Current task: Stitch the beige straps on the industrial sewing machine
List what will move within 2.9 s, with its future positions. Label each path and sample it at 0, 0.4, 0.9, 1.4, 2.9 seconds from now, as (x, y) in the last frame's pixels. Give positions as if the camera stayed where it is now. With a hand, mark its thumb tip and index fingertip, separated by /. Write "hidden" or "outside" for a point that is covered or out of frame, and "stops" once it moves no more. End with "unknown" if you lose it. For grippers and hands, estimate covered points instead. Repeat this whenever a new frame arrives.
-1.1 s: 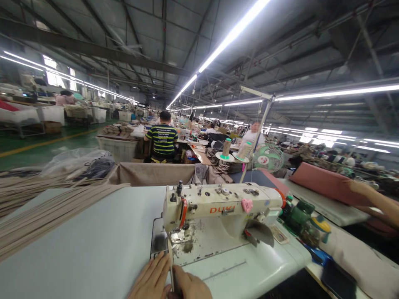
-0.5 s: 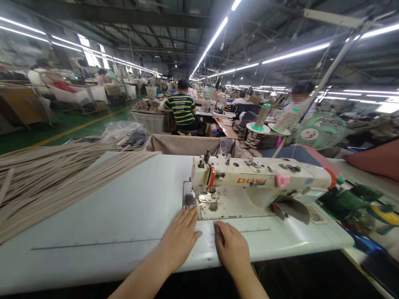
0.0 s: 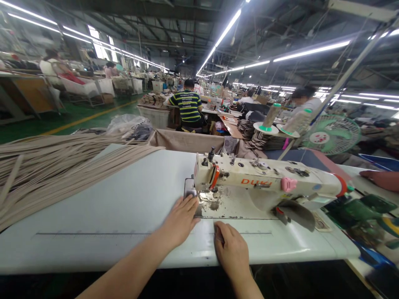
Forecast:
beige fabric strap: (196, 195) (195, 187) (193, 178) (183, 165) (174, 200)
left hand: (198, 218)/(199, 201) (198, 214)/(200, 199) (192, 192)/(198, 188) (197, 191)/(199, 187) (197, 226)/(202, 209)

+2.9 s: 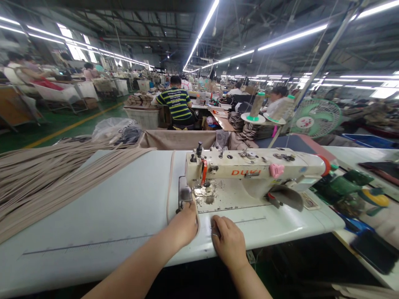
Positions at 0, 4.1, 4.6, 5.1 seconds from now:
beige fabric strap: (169, 199) (197, 206) (202, 228) (205, 232)
left hand: (194, 222)/(198, 205) (194, 217)/(202, 212) stops

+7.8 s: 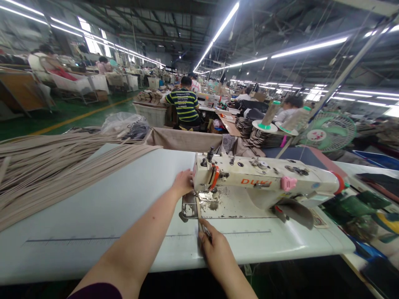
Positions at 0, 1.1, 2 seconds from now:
beige fabric strap: (194, 166) (191, 162) (149, 180)
beige fabric strap: (199, 216) (200, 218) (198, 208)
left hand: (196, 182)/(198, 175) (192, 175)/(191, 178) (160, 201)/(158, 200)
right hand: (202, 231)/(198, 218) (205, 232)/(201, 217) (179, 206)/(172, 216)

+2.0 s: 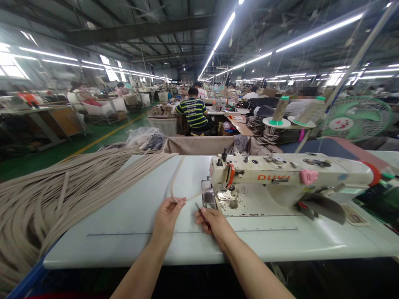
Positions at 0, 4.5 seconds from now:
beige fabric strap: (218, 206) (222, 218)
left hand: (183, 201)/(181, 200) (221, 227)/(221, 207)
right hand: (201, 205)/(195, 215) (239, 233)/(230, 222)

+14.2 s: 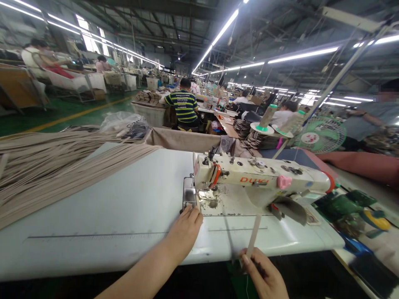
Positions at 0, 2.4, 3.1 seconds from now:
beige fabric strap: (198, 204) (193, 166) (185, 162)
beige fabric strap: (252, 238) (200, 210) (202, 218)
left hand: (198, 220)/(202, 216) (194, 180)/(199, 173) (188, 172)/(186, 177)
right hand: (243, 257)/(240, 257) (203, 222)/(199, 210) (205, 218)/(203, 212)

